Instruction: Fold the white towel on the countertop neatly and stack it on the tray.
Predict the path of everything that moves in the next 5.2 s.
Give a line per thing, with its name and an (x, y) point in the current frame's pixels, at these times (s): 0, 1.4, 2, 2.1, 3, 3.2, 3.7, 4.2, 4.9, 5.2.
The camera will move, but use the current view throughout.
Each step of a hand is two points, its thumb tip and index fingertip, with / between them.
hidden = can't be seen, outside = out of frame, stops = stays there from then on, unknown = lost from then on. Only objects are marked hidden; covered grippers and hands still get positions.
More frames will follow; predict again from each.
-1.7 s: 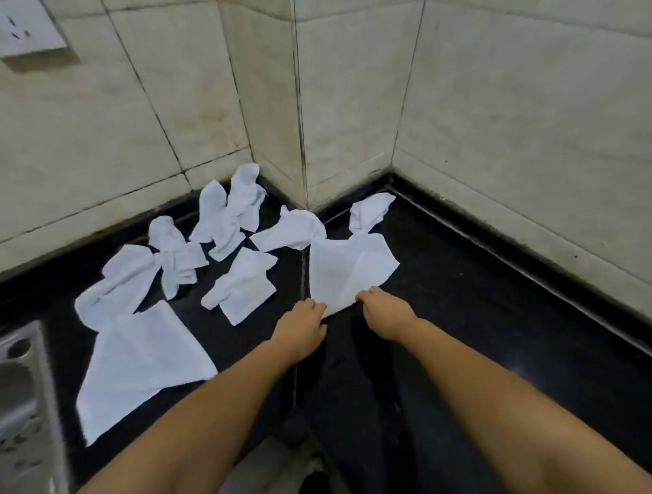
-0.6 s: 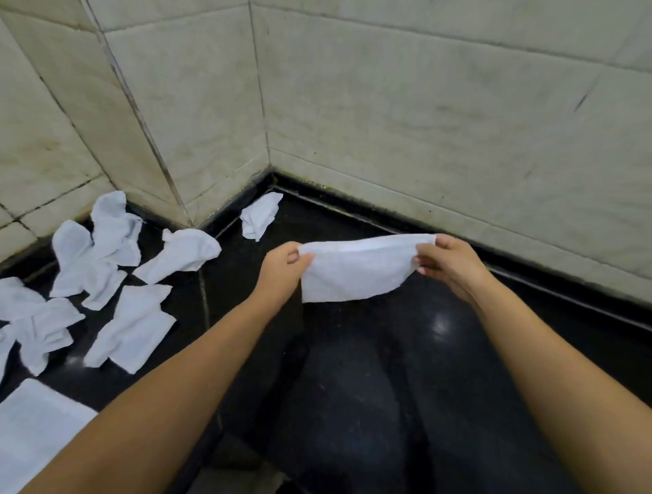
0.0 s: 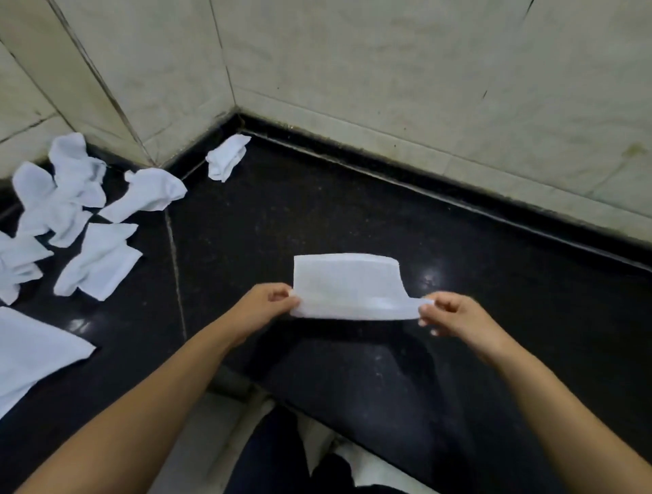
white towel: (349, 288) (335, 292) (320, 235) (323, 276) (328, 280) (329, 281) (334, 266) (404, 331) outside hidden
left hand: (300, 300)/(302, 308) (298, 291)/(293, 292) (298, 265)/(300, 263) (301, 311)/(302, 309) (302, 255)/(292, 259) (312, 266)/(295, 268) (324, 252)/(327, 256) (385, 297)/(394, 293) outside unknown
right hand: (420, 309)/(412, 310) (300, 259)/(299, 257) (346, 252)/(348, 249) (346, 305)/(347, 303) (355, 260)/(363, 259) (352, 269)/(360, 273) (354, 266)/(358, 269) (424, 320)/(412, 317) outside unknown

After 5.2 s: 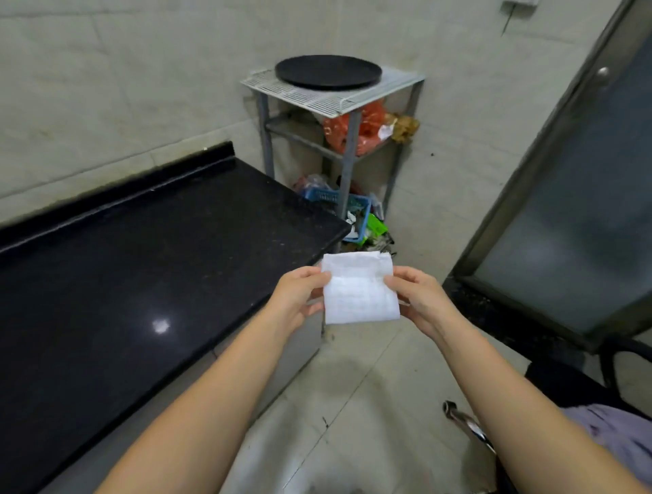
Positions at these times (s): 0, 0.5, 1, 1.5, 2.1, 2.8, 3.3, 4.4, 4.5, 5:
white towel: (360, 288) (391, 163) (361, 59) (338, 64) (349, 56) hidden hidden hidden hidden hidden
left hand: (331, 278)/(332, 273) (368, 158)/(370, 157) (340, 56)/(342, 58) (316, 70)/(319, 70) (289, 63)/(280, 64) (99, 415)/(55, 443) outside unknown
right hand: (384, 279)/(381, 274) (406, 156)/(406, 151) (369, 53)/(367, 51) (340, 65)/(338, 70) (302, 49)/(295, 51) (129, 332)/(90, 330) outside unknown

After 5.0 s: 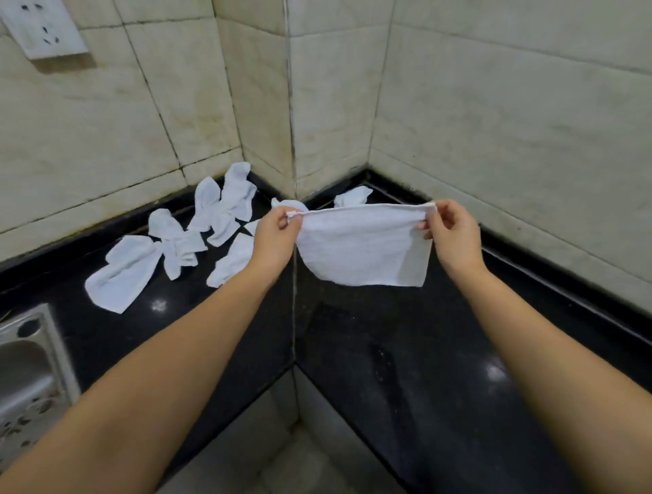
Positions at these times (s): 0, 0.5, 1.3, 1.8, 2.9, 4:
white towel: (364, 243) (406, 349) (391, 341) (389, 342) (389, 328) (400, 318)
left hand: (298, 216)/(304, 217) (351, 342)/(349, 350) (358, 324)/(346, 306) (347, 333)/(342, 331) (367, 322)/(366, 323) (377, 310)/(374, 308)
right hand: (432, 210)/(424, 210) (467, 369)/(463, 377) (414, 313)/(410, 299) (357, 305)/(355, 304) (409, 328)/(412, 334) (417, 321)/(416, 320)

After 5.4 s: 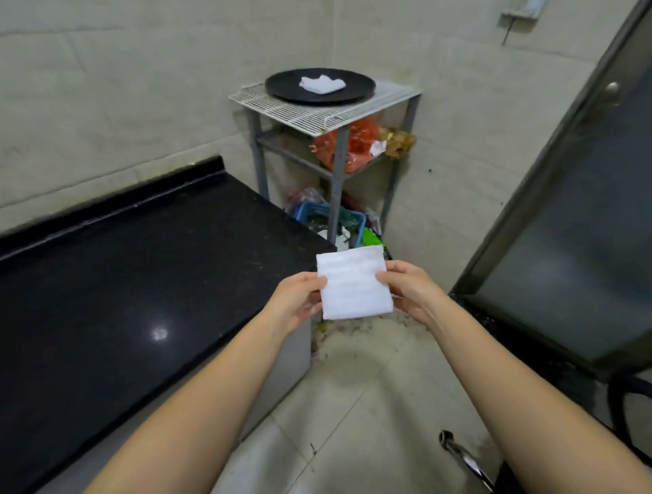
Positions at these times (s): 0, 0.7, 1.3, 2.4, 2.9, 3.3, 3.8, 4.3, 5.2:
white towel: (354, 283) (355, 89) (324, 78) hidden hidden hidden hidden hidden hidden
left hand: (326, 283)/(328, 278) (338, 86)/(340, 84) (314, 80)/(310, 77) (181, 208)/(169, 210) outside outside outside outside outside
right hand: (376, 277)/(373, 271) (370, 87)/(368, 82) (331, 75)/(330, 79) (196, 173)/(183, 173) (60, 407)/(32, 406) outside outside outside outside

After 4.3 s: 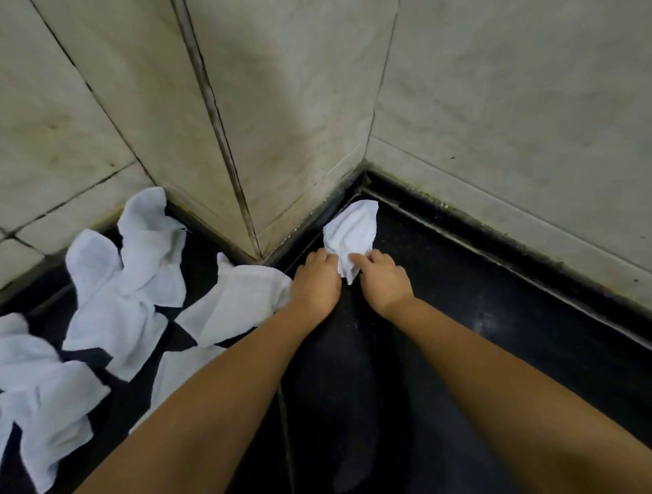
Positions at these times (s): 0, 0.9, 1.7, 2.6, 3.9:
white towel: (350, 234) (534, 438) outside outside outside
left hand: (335, 271)/(334, 255) (603, 386)/(562, 378) (542, 435)/(611, 480) outside outside
right hand: (364, 275)/(353, 253) (572, 351)/(573, 357) outside outside outside

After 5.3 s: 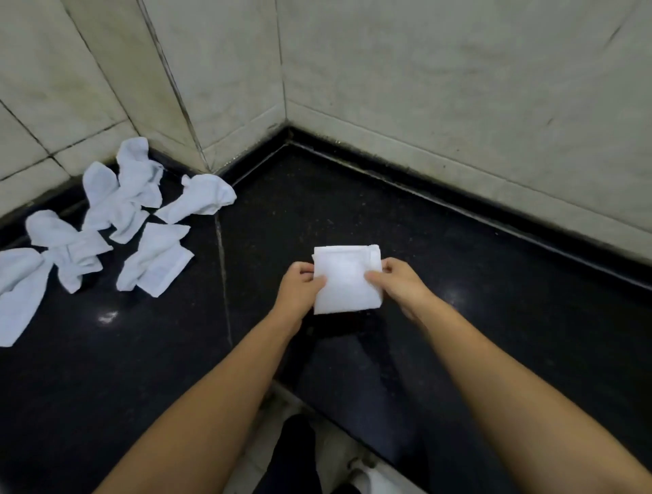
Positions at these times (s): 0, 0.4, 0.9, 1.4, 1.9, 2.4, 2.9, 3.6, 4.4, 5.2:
white towel: (346, 278) (514, 381) hidden hidden hidden hidden hidden hidden hidden hidden
left hand: (323, 276)/(317, 270) (463, 348)/(473, 339) outside unknown
right hand: (367, 274)/(369, 271) (543, 381)/(541, 362) unknown

